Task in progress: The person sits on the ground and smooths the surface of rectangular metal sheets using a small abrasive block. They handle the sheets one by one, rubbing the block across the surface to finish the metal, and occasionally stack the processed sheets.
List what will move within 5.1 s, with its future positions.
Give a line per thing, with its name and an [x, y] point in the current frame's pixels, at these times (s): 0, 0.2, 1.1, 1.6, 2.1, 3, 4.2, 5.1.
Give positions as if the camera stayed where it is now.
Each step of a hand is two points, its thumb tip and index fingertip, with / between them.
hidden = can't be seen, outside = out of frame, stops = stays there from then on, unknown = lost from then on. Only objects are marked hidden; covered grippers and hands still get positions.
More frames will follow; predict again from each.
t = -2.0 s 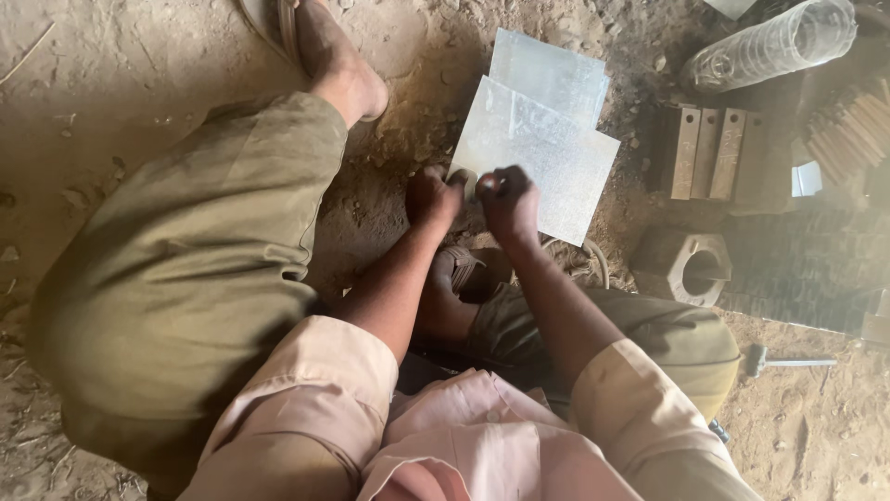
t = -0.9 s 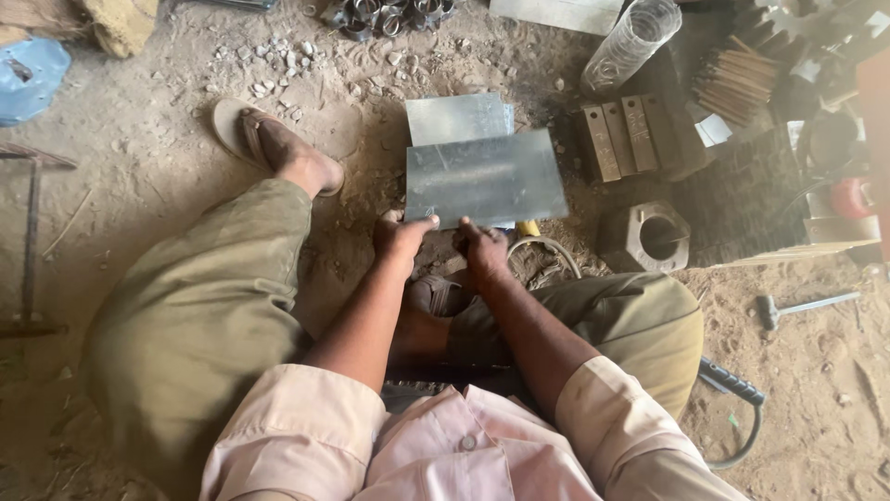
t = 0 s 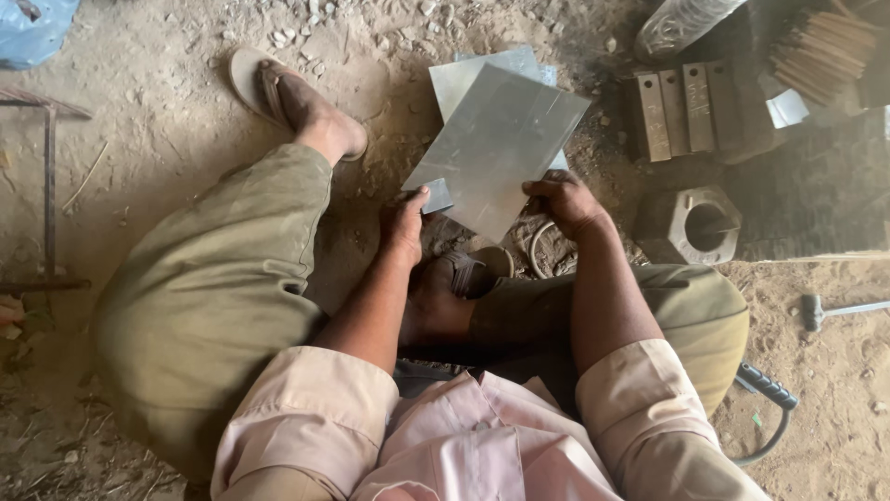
rectangular galvanized metal sheet: [496, 150] [485, 146] [491, 140] [490, 140] [490, 140] [490, 140] [490, 140] [487, 130]
small rectangular metal piece: [437, 196] [450, 203] [442, 185] [448, 207] [454, 224] [440, 216] [439, 182] [437, 178]
left hand: [425, 189]/[426, 188] [440, 200]/[440, 199] [415, 202]/[418, 193] [429, 219]/[430, 210] [438, 220]/[441, 214] [435, 212]/[434, 211] [433, 177]/[427, 166] [417, 195]/[414, 185]
right hand: [527, 184]/[528, 188] [552, 167]/[544, 168] [449, 211]/[454, 186] [479, 174]/[488, 166] [503, 182]/[510, 178] outside [492, 191]/[489, 184] [440, 198]/[449, 164]

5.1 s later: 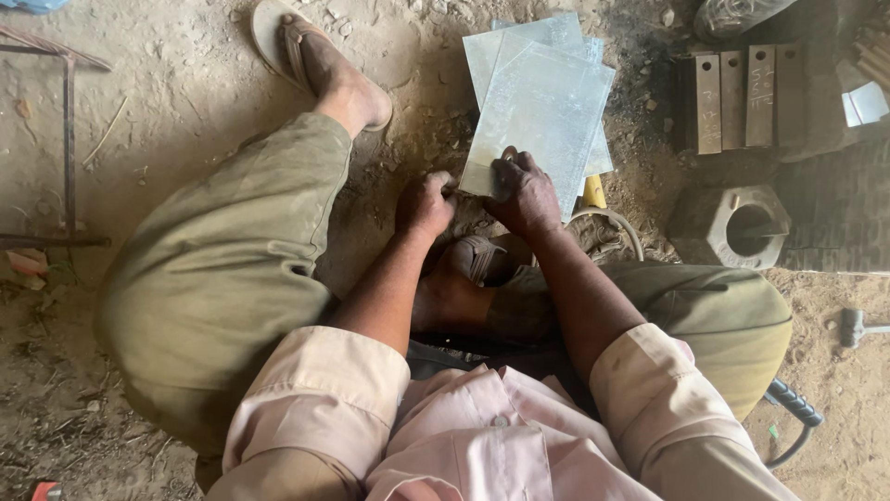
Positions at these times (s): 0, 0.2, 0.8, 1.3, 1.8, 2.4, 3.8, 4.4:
small orange abrasive ring: hidden hidden hidden [514, 161] [484, 163] hidden [497, 169] hidden
left hand: [455, 194]/[452, 183] [455, 195]/[452, 187] [453, 196]/[455, 188] [461, 173]/[453, 188] [475, 180]/[465, 186] [473, 178]/[463, 183] [472, 174]/[464, 181] [460, 153]/[460, 172]
right hand: [481, 203]/[494, 165] [483, 204]/[494, 170] [484, 203]/[491, 171] [516, 170]/[514, 149] [488, 164]/[479, 160] [477, 164]/[455, 159] [499, 173]/[504, 162] [482, 195]/[486, 172]

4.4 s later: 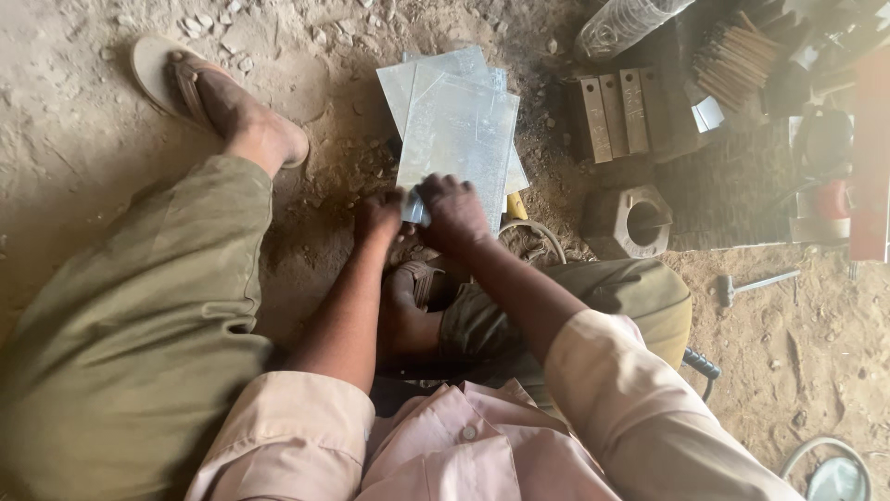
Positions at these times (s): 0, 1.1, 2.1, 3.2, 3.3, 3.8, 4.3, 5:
rectangular galvanized metal sheet: [452, 149] [467, 157] [460, 192] [470, 174] [474, 173] [469, 172] [470, 172] [464, 167]
small rectangular metal piece: [414, 207] [478, 237] [573, 217] [423, 211] [415, 209] [411, 213] [411, 209] [401, 200]
left hand: [397, 181]/[398, 199] [424, 196]/[400, 182] [499, 250]/[492, 247] [392, 225]/[395, 213] [391, 227]/[395, 216] [389, 234]/[386, 219] [388, 225]/[387, 222] [404, 197]/[397, 204]
right hand: [425, 221]/[426, 198] [474, 218]/[480, 238] [561, 205]/[556, 222] [422, 232]/[437, 192] [417, 234]/[427, 191] [421, 233]/[425, 197] [418, 229]/[424, 196] [422, 182]/[419, 175]

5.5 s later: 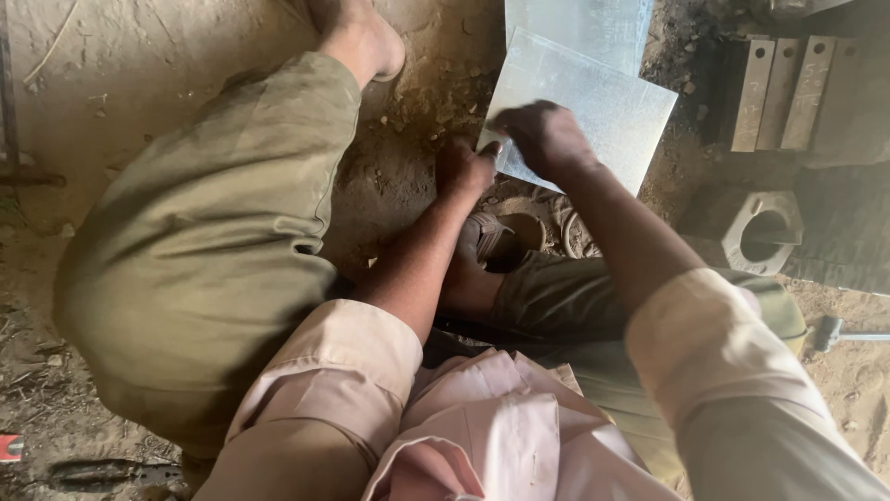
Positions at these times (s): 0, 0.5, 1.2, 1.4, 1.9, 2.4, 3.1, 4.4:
rectangular galvanized metal sheet: [577, 111] [574, 122] [572, 124] [575, 124] [574, 126] [583, 134] [603, 141] outside
small rectangular metal piece: [491, 142] [485, 145] [492, 148] [494, 149] [496, 153] [493, 161] hidden hidden
small orange abrasive ring: hidden hidden [526, 139] [520, 154] [511, 170] hidden hidden hidden
left hand: [496, 143]/[489, 153] [490, 145]/[488, 144] [495, 147]/[486, 156] [495, 146]/[479, 151] [496, 147]/[484, 159] [486, 122]/[473, 130] [538, 120]/[526, 124] outside
right hand: [500, 122]/[487, 122] [488, 123]/[475, 124] [523, 137]/[515, 143] [517, 151]/[509, 157] [511, 164]/[507, 173] [505, 178]/[504, 147] [720, 202]/[719, 200] [678, 177]/[681, 171]

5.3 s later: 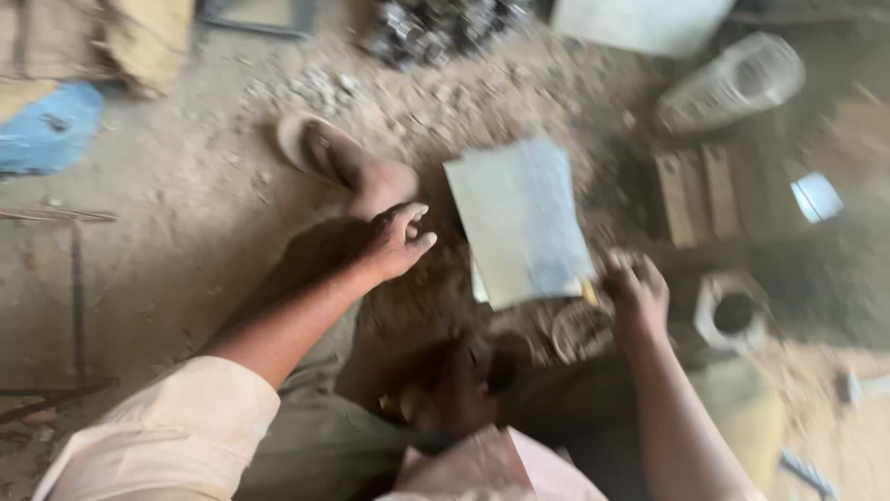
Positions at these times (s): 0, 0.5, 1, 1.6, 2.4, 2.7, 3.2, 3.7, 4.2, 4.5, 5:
rectangular galvanized metal sheet: [517, 223] [507, 234] [504, 237] [493, 256] [498, 234] [502, 241] [495, 235] [499, 233] stops
small rectangular metal piece: hidden [600, 245] [582, 253] [561, 296] [511, 299] [472, 294] [464, 291] stops
left hand: [430, 236]/[420, 208] [472, 311]/[463, 291] [468, 307]/[467, 304] [448, 305]/[446, 305] [448, 290]/[447, 291] [448, 313]/[441, 295] [449, 308]/[444, 300] [443, 311]/[443, 293] [447, 307]/[446, 297] stops
right hand: [615, 270]/[611, 264] [586, 248]/[590, 261] [567, 261]/[580, 266] [549, 299]/[566, 305] [498, 319]/[521, 289] [472, 318]/[483, 270] [475, 313]/[475, 269] [481, 307]/[478, 275] stops

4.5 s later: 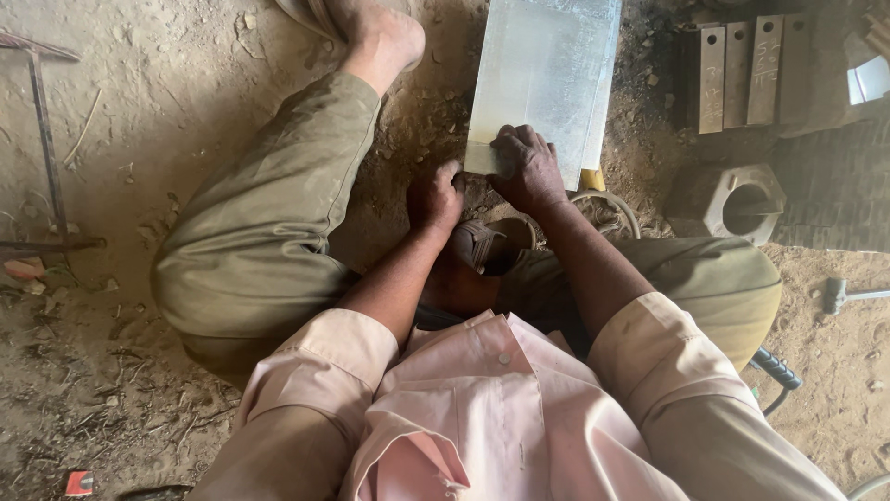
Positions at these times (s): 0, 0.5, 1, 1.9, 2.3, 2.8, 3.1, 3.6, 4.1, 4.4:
rectangular galvanized metal sheet: [534, 90] [534, 93] [533, 95] [547, 101] [548, 122] [548, 122] [539, 114] [537, 110] [539, 102] [536, 99]
small rectangular metal piece: [483, 159] [482, 159] [481, 160] [519, 166] hidden hidden hidden [483, 174] [480, 169] [476, 168]
small orange abrasive ring: hidden hidden hidden hidden hidden [544, 177] [531, 179] [499, 153] hidden hidden
left hand: [459, 176]/[459, 170] [461, 176]/[460, 172] [461, 177]/[460, 173] [468, 189]/[458, 167] [472, 197]/[463, 177] [473, 186]/[452, 176] [481, 171]/[456, 174] [485, 165]/[485, 183] [485, 166]/[485, 172] [484, 162]/[485, 171]
right hand: [490, 181]/[497, 143] [490, 182]/[496, 145] [490, 184]/[497, 146] [501, 177]/[517, 149] [537, 180]/[532, 171] [539, 186]/[545, 177] [535, 180]/[533, 175] [508, 153]/[496, 152] [485, 145]/[470, 143] [482, 143]/[466, 140]

